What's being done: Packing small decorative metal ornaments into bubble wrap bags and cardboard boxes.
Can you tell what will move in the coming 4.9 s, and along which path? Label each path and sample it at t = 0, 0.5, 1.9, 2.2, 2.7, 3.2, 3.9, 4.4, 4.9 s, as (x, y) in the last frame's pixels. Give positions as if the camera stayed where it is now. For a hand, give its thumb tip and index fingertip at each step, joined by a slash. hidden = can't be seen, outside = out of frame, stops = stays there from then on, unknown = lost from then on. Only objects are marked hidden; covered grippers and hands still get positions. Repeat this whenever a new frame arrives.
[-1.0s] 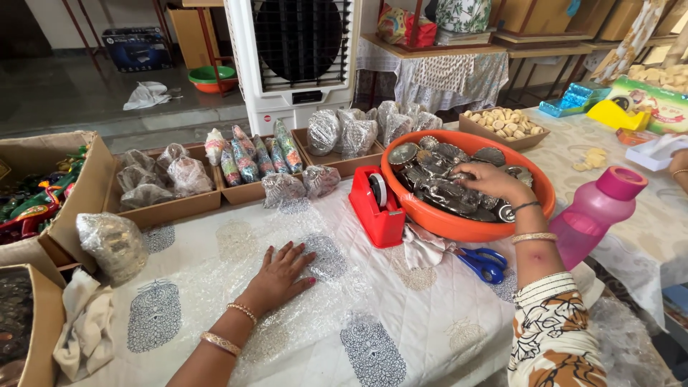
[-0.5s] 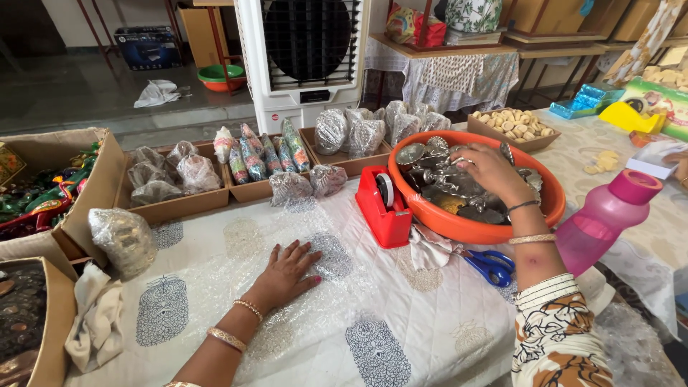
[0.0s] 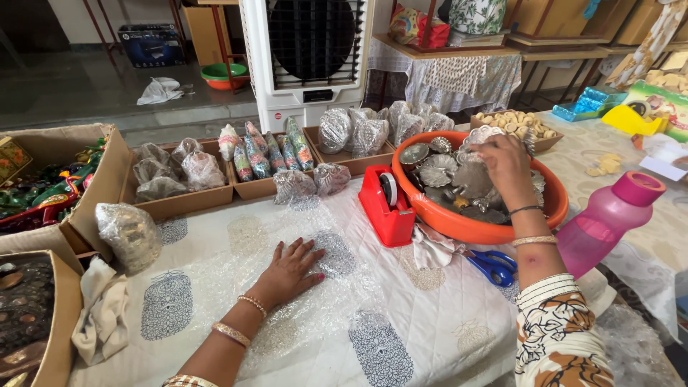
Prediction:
silver peacock-shaped metal dish ornament: (477, 167) (460, 136) (319, 248) (317, 249) (317, 251) (316, 249) (308, 241) (295, 248) (301, 242)
small white wiping cloth: (432, 248) (432, 248) (421, 222) (330, 232) (329, 225) (339, 237) (319, 262) (292, 234) (312, 238)
left hand: (323, 277)/(322, 250) (321, 275)/(320, 253) (288, 233)/(320, 239) (289, 234)/(326, 248) (287, 235)/(320, 251) (281, 234)/(317, 245) (272, 238)/(305, 232) stops
right hand: (483, 155)/(474, 151) (476, 132)/(479, 118) (436, 226)/(442, 225) (339, 228)/(336, 216) (336, 224)/(320, 217) (339, 229)/(332, 224) (303, 277)/(283, 245) (300, 256)/(296, 220) (327, 219)/(327, 224)

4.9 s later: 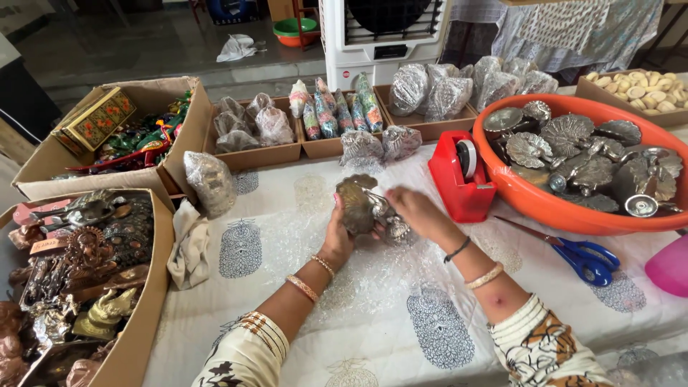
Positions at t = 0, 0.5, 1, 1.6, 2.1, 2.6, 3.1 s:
silver peacock-shaped metal dish ornament: (364, 206) (350, 199) (364, 205) (371, 207) (370, 207) (374, 210) (363, 200)
small white wiping cloth: (381, 203) (366, 216) (404, 183) (412, 183) (515, 207) (491, 234) (491, 234)
left hand: (336, 195)/(369, 201) (325, 196)/(333, 197) (329, 193)/(356, 189) (337, 193)/(359, 186) (336, 193)/(355, 186) (341, 192)/(361, 189) (327, 187)/(343, 180)
right hand: (395, 186)/(392, 191) (369, 221)/(369, 218) (411, 177)/(419, 180) (412, 182)/(422, 181) (507, 226)/(509, 213) (477, 219)/(479, 194) (399, 198)/(370, 206)

